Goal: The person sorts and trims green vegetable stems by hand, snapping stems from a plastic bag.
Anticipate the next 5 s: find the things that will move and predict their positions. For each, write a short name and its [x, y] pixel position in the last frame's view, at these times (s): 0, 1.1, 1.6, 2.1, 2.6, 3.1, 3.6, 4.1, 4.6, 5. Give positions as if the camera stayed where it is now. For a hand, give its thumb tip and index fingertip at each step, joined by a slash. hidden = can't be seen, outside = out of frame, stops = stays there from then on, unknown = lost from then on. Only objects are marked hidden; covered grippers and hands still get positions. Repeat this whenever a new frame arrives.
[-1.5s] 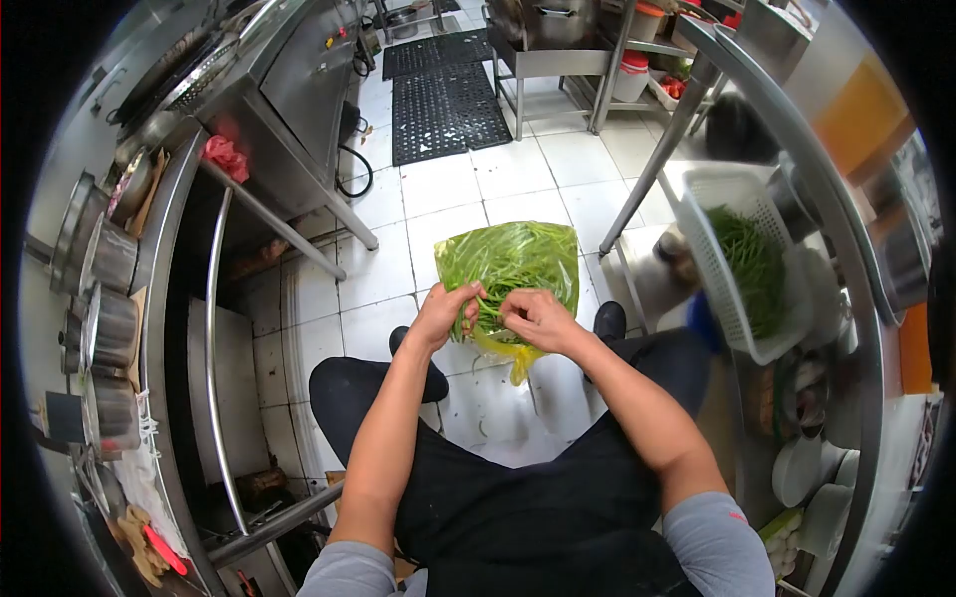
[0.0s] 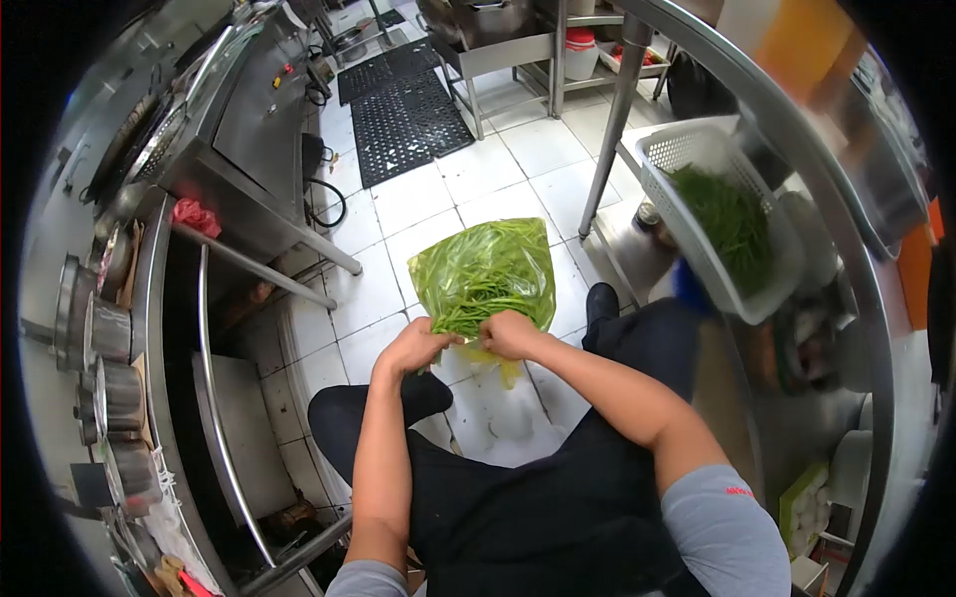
bunch of green stems: [442, 337] [455, 314] [437, 318] [422, 301] [393, 294] [408, 283] [426, 291] [459, 316] hidden hidden
left hand: [454, 339]/[451, 350] [472, 311]/[467, 302] [457, 296]/[453, 295] [441, 292]/[438, 289] [395, 268]/[407, 281] [408, 269]/[420, 280] [439, 282]/[444, 293] [473, 289]/[474, 282] [493, 303]/[480, 296] [534, 371]/[523, 356]
right hand: [487, 347]/[489, 340] [501, 295]/[499, 290] [496, 296]/[496, 290] [486, 305]/[487, 307] [579, 288]/[584, 288] [532, 349]/[536, 347] [528, 350]/[531, 349] [542, 348]/[542, 345] [600, 328]/[597, 331] [533, 338]/[540, 338]

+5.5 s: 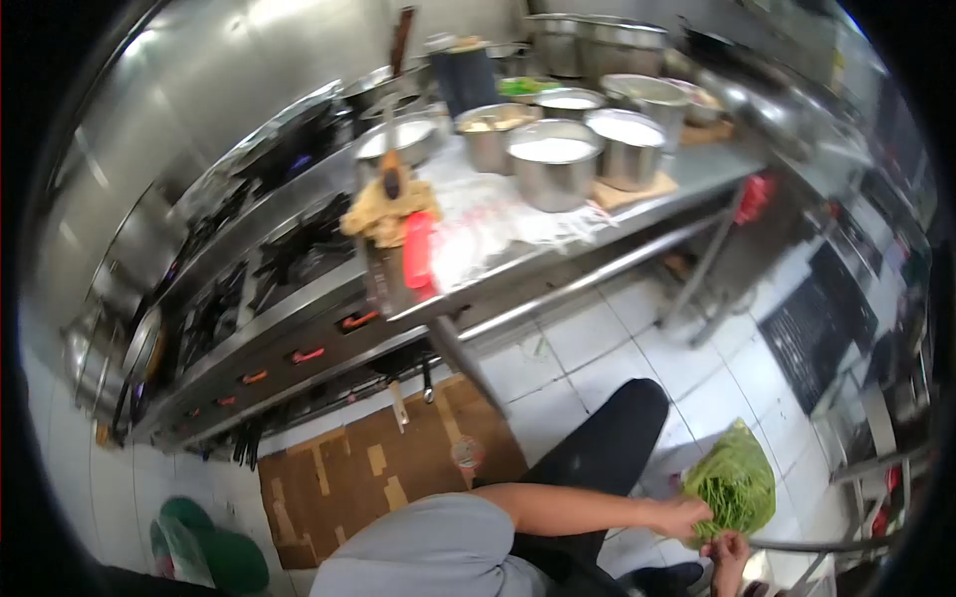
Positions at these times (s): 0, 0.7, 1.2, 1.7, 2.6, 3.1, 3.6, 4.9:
bunch of green stems: hidden [713, 514] [715, 452] [714, 445] [713, 434] [687, 443] [675, 460] [688, 468]
left hand: [689, 535]/[698, 523] [709, 527]/[705, 525] [723, 459]/[721, 458] [737, 458]/[737, 444] [717, 445]/[714, 424] [689, 455]/[691, 442] [680, 467]/[686, 445] [708, 469]/[695, 469]
right hand: [720, 536]/[717, 535] [727, 533]/[727, 535] [712, 513]/[706, 512] [722, 503]/[722, 503] [729, 493]/[738, 483] [726, 494]/[735, 481] [729, 501]/[739, 488] [732, 524]/[731, 523]

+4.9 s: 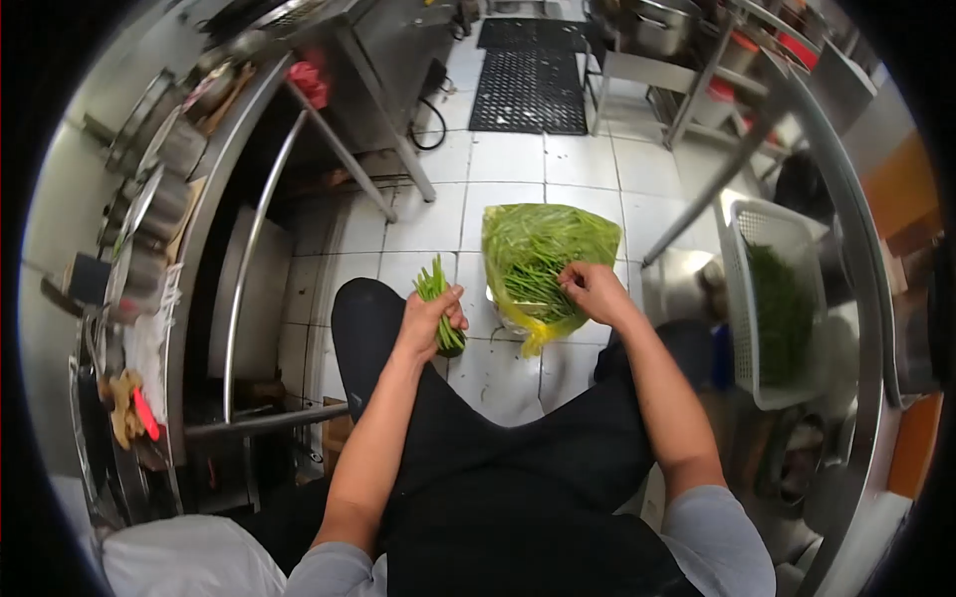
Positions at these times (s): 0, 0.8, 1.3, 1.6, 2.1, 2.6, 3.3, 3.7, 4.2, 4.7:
bunch of green stems: [441, 306] [477, 282] [508, 274] [516, 277] [518, 276] [499, 259] hidden hidden [515, 285] [484, 290]
left hand: [459, 287]/[449, 300] [496, 270]/[496, 276] [533, 273]/[537, 271] [534, 281]/[531, 285] [528, 279]/[523, 280] [519, 253]/[515, 259] [514, 260]/[510, 260] [534, 284]/[519, 257] [528, 294]/[528, 286] [499, 278]/[502, 274]
right hand: [565, 285]/[566, 284] [559, 315]/[568, 308] [539, 293]/[534, 295] [550, 268]/[549, 261] [554, 275]/[558, 274] [530, 292]/[529, 296] [559, 292]/[556, 282] [559, 270]/[559, 264] [548, 280]/[551, 277] [523, 310]/[518, 312]

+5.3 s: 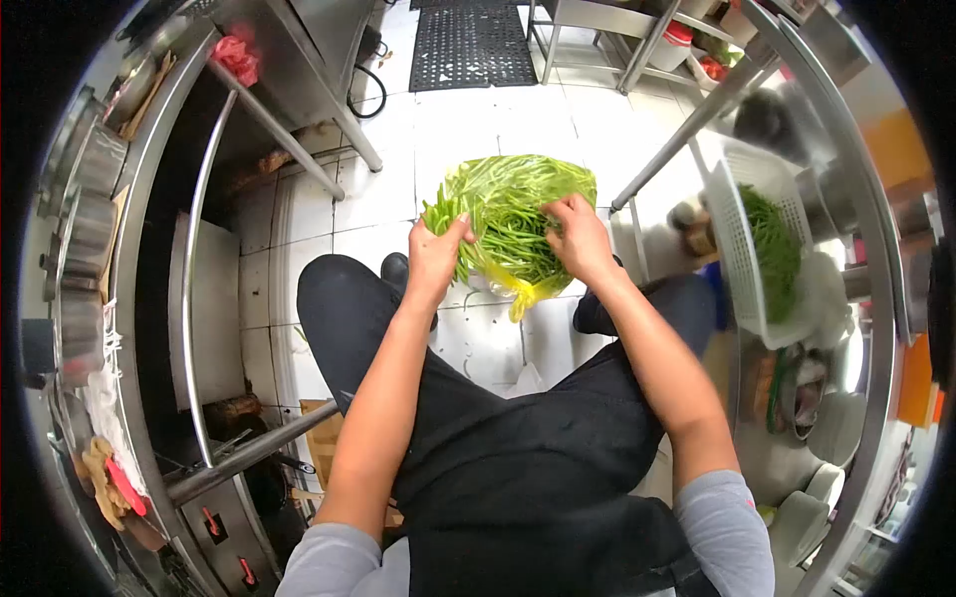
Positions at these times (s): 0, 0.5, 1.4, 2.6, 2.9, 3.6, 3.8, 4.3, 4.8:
bunch of green stems: [448, 231] [476, 239] [476, 222] [484, 258] [473, 226] [460, 207] [460, 203] [482, 222] [502, 238]
left hand: [464, 216]/[465, 222] [498, 222]/[500, 216] [493, 198]/[495, 197] [476, 274]/[475, 269] [496, 214]/[492, 215] [483, 193]/[486, 194] [478, 187]/[481, 188] [505, 225]/[499, 223] [513, 253]/[501, 239]
right hand: [549, 227]/[551, 218] [544, 213]/[547, 210] [523, 243]/[516, 240] [527, 256]/[531, 250] [526, 228]/[521, 231] [523, 244]/[510, 250] [527, 242]/[517, 248] [533, 231]/[528, 224] [526, 251]/[527, 245]

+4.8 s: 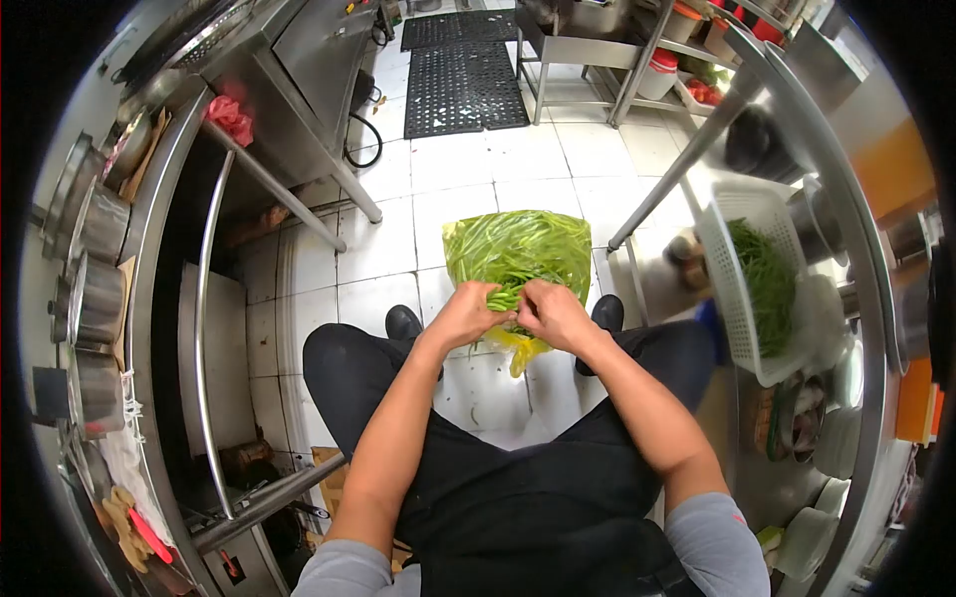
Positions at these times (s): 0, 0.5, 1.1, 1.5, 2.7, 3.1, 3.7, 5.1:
bunch of green stems: [500, 300] [497, 298] [493, 295] [490, 294] [444, 294] [431, 304] [406, 297] [348, 308]
left hand: [512, 315]/[499, 300] [519, 302]/[508, 286] [499, 261]/[495, 268] [519, 286]/[518, 278] [457, 276]/[462, 282] [444, 284]/[448, 292] [413, 293]/[410, 292] [355, 301]/[351, 299]
right hand: [524, 312]/[525, 305] [537, 300]/[532, 291] [535, 274]/[534, 269] [526, 279]/[527, 280] [504, 316]/[497, 312] [516, 292]/[521, 291] [479, 406]/[477, 399] [479, 401]/[475, 395]

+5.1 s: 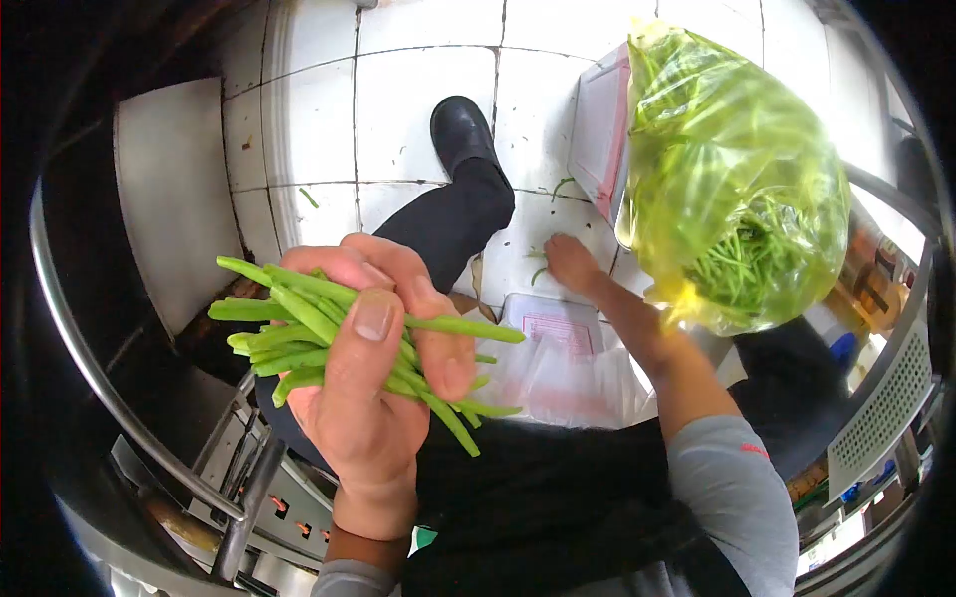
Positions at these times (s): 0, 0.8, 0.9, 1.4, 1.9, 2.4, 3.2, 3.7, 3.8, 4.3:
yellow-green plastic bag of green stems: [732, 179] [732, 179] [732, 179] [732, 179] [732, 179] [732, 179] [787, 222] [765, 232] [770, 235] [759, 217]
bunch of green stems: [351, 340] [474, 362] [501, 375] [883, 484] hidden hidden hidden hidden hidden hidden
left hand: [373, 308]/[354, 268] [522, 314]/[512, 298] [547, 321]/[538, 317] [883, 468]/[881, 454] unknown
right hand: [550, 264]/[547, 253] [511, 288]/[520, 284] [516, 295]/[527, 288] [871, 495]/[878, 473] unknown

